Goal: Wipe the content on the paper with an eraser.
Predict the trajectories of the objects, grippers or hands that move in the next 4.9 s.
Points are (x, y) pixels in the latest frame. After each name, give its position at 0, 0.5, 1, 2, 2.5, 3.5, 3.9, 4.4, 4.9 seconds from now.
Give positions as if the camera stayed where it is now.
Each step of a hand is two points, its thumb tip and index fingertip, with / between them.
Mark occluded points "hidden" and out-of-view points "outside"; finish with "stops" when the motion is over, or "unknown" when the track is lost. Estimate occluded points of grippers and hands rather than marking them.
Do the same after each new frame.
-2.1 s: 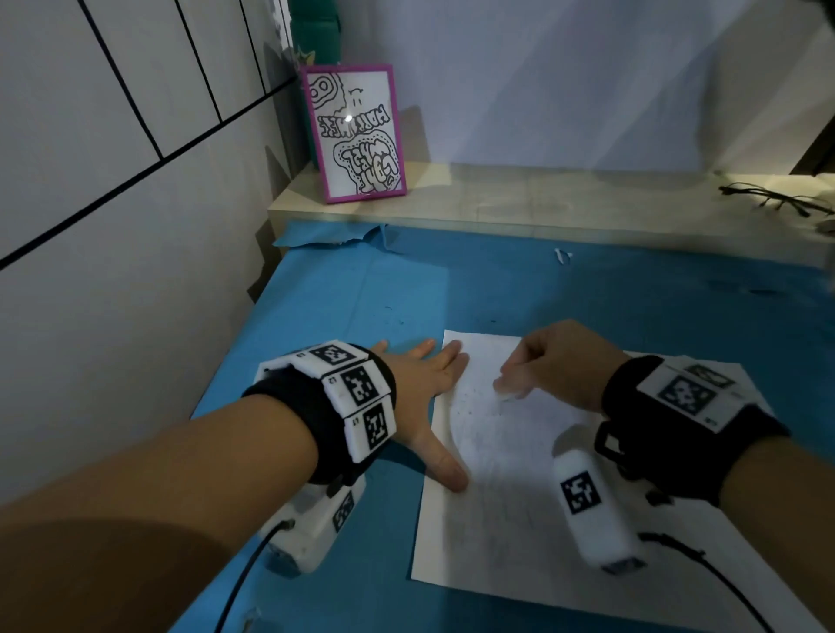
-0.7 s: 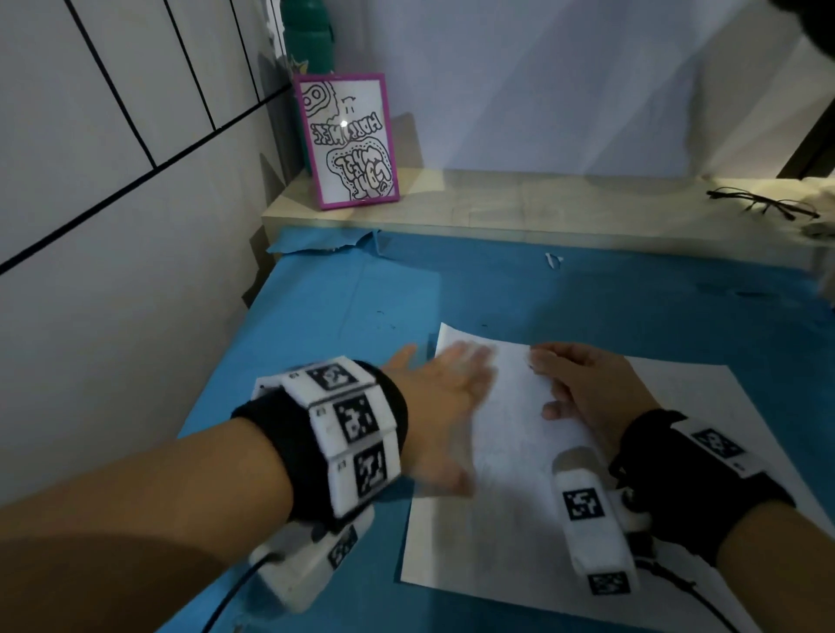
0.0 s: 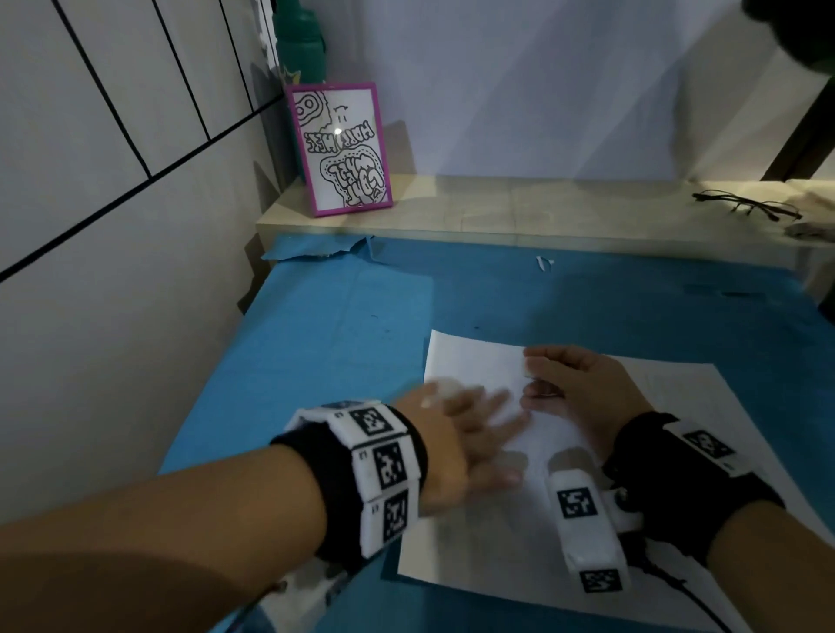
small white eraser: (528, 365) (522, 372) (428, 413) (451, 415) (445, 416) (466, 418) (472, 447) (486, 441) (482, 440)
left hand: (514, 470)/(516, 408) (443, 419)/(427, 357) (427, 496)/(446, 374) stops
right hand: (524, 362)/(521, 359) (517, 377)/(516, 365) (423, 422)/(432, 420) (436, 427)/(448, 418) (432, 426)/(442, 421) (447, 431)/(463, 423) (458, 451)/(468, 441) (469, 449)/(482, 439) (467, 448)/(478, 437)

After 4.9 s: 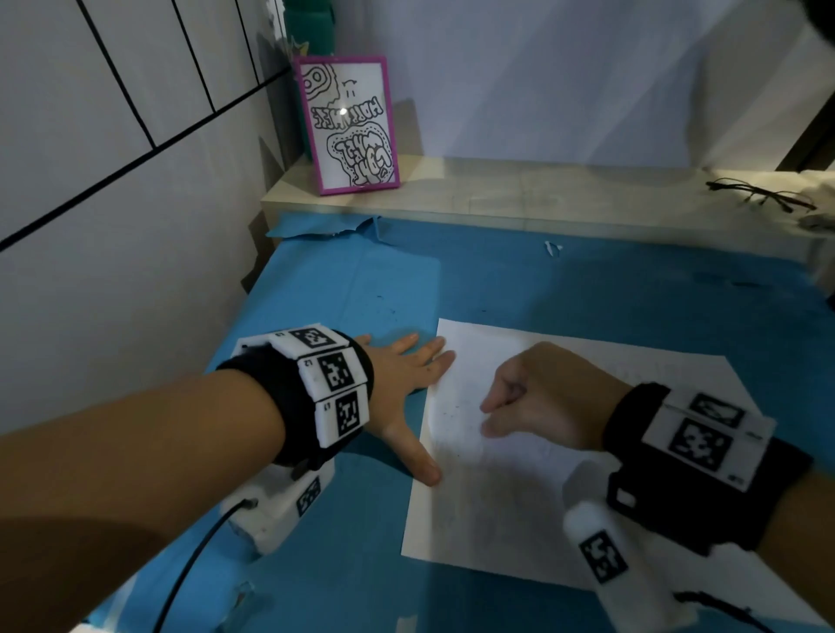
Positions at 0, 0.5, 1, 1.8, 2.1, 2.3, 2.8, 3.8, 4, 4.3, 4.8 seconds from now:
small white eraser: (488, 420) (446, 434) (490, 359) (528, 362) (538, 363) (529, 362) (504, 380) (506, 398) (508, 429) (505, 411) (564, 368)
left hand: (433, 478)/(452, 350) (433, 477)/(453, 353) (436, 473)/(446, 345) (430, 394)/(415, 345) (516, 474)/(527, 428) (501, 384)/(475, 312) (508, 457)/(498, 341) (503, 473)/(499, 339) (504, 473)/(498, 339) (502, 473)/(499, 339) (543, 506)/(540, 382)
right hand: (473, 428)/(484, 418) (436, 432)/(436, 421) (479, 367)/(486, 357) (521, 364)/(521, 361) (536, 359)/(535, 351) (523, 369)/(521, 359) (500, 384)/(512, 384) (499, 401)/(505, 398) (500, 431)/(503, 425) (495, 420)/(505, 415) (560, 362)/(559, 364)

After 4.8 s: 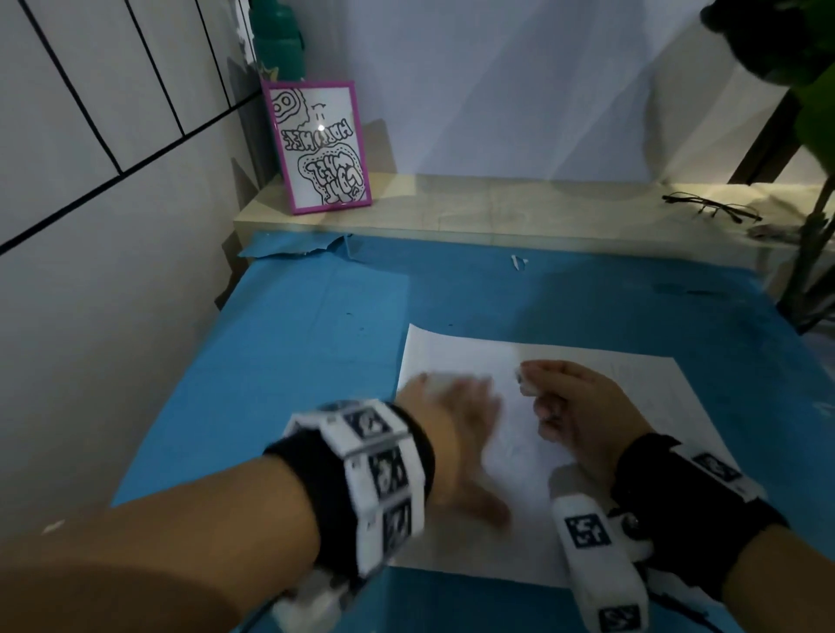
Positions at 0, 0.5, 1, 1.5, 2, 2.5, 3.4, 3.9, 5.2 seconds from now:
small white eraser: (524, 380) (522, 376) (492, 376) (481, 403) (489, 419) (490, 430) (520, 404) (527, 405) (474, 403)
left hand: (504, 516)/(503, 394) (522, 488)/(524, 400) (481, 471)/(471, 352) (488, 472)/(486, 355) (484, 473)/(483, 357) (484, 472)/(482, 357) (486, 472)/(484, 355) (484, 473)/(482, 357) (491, 473)/(471, 348)
right hand: (521, 374)/(519, 376) (513, 379)/(516, 374) (487, 380)/(495, 381) (475, 397)/(484, 401) (479, 410)/(490, 413) (480, 419)/(488, 419) (512, 403)/(520, 403) (518, 407)/(528, 407) (472, 403)/(478, 402)

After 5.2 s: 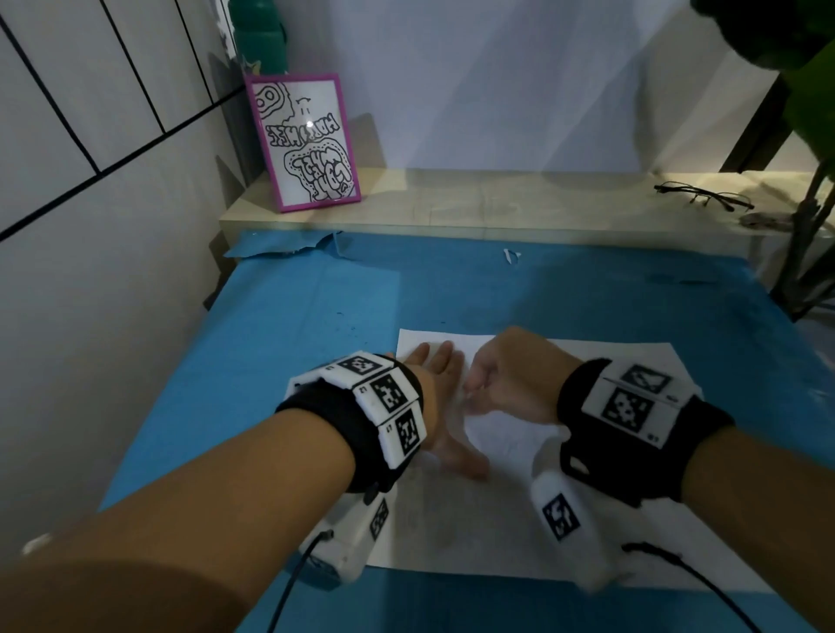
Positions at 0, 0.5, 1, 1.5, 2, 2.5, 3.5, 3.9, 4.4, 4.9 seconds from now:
small white eraser: (468, 401) (508, 368) (547, 367) (545, 365) (517, 372) (501, 392) (543, 350) (543, 354) (481, 407) (477, 422)
left hand: (486, 471)/(464, 344) (479, 471)/(459, 345) (477, 398)/(465, 360) (498, 390)/(497, 332) (488, 464)/(479, 364) (491, 468)/(481, 361) (551, 505)/(562, 446) (551, 455)/(553, 407) (479, 505)/(469, 373) (478, 504)/(471, 373)
right hand: (466, 400)/(472, 399) (499, 368)/(509, 367) (547, 364)/(543, 365) (540, 367)/(539, 364) (510, 374)/(515, 370) (493, 389)/(501, 387) (537, 353)/(537, 353) (536, 355)/(539, 355) (472, 413)/(479, 405) (469, 421)/(473, 415)

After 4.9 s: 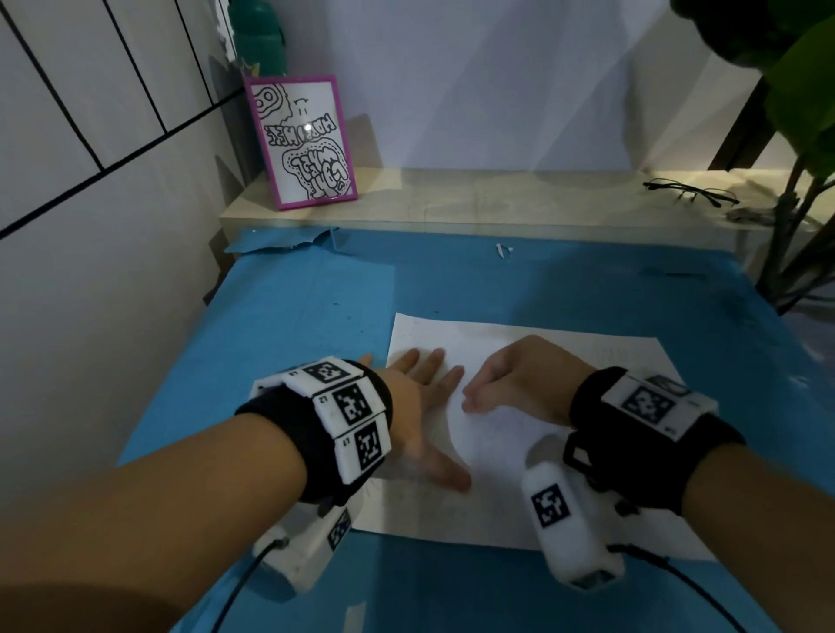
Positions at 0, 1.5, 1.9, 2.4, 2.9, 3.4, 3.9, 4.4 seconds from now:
small white eraser: (468, 405) (490, 425) (494, 413) (508, 406) (483, 407) (491, 377) (543, 357) (541, 357)
left hand: (469, 481)/(463, 360) (471, 484)/(462, 363) (473, 483)/(461, 362) (470, 484)/(461, 362) (471, 484)/(461, 362) (475, 483)/(463, 362) (499, 446)/(491, 392) (427, 383)/(411, 331)
right hand: (461, 403)/(465, 398) (479, 425)/(481, 419) (488, 419)/(491, 415) (501, 411)/(508, 408) (470, 412)/(473, 407) (484, 378)/(491, 374) (540, 358)/(535, 354) (535, 358)/(531, 355)

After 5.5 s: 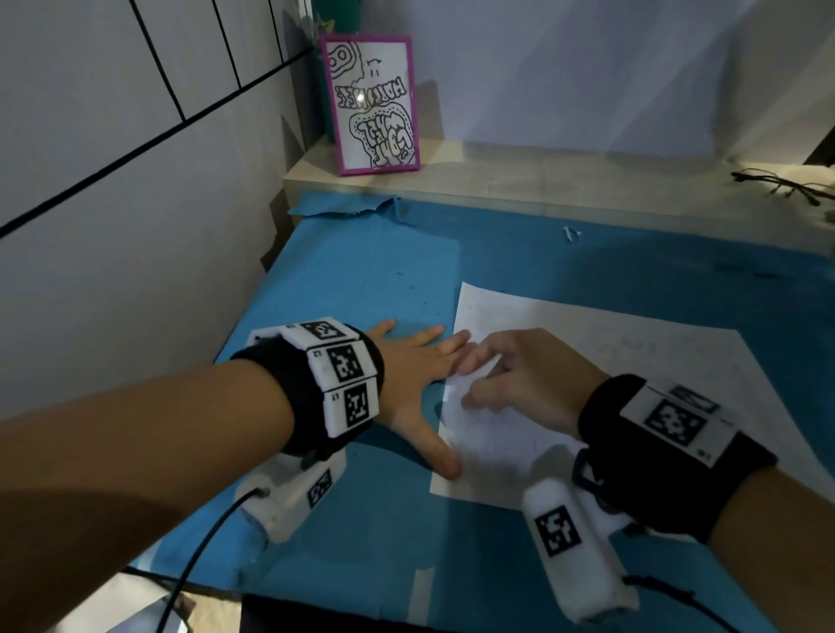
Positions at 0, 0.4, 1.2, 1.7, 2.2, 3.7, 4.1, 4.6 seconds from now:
small white eraser: (468, 398) (464, 388) (481, 385) (489, 389) (508, 385) (487, 369) (546, 353) (541, 361)
left hand: (455, 471)/(480, 342) (455, 472)/(478, 343) (456, 472)/(476, 340) (456, 474)/(476, 340) (454, 472)/(477, 340) (458, 472)/(476, 340) (520, 513)/(564, 439) (477, 394)/(469, 335)
right hand: (457, 397)/(464, 383) (455, 390)/(468, 389) (471, 392)/(475, 387) (477, 396)/(477, 391) (495, 395)/(494, 390) (481, 365)/(483, 355) (540, 347)/(538, 344) (534, 360)/(539, 354)

